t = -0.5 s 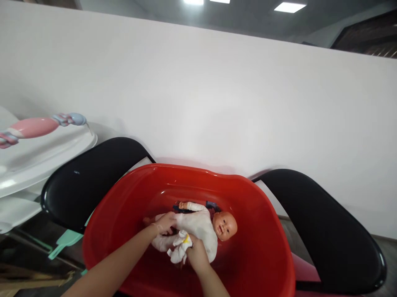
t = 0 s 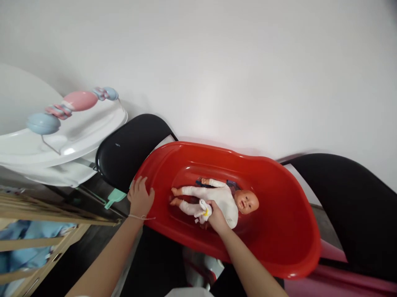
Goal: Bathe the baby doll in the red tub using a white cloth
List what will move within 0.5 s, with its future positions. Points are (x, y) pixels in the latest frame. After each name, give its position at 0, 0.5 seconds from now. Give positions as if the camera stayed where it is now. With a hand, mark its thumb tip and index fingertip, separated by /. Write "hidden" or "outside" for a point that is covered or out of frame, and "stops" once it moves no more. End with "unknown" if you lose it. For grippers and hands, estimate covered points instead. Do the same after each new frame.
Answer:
white cloth with yellow print: (203, 211) (172, 204)
right hand: (204, 213)/(203, 204) (174, 210)/(171, 200)

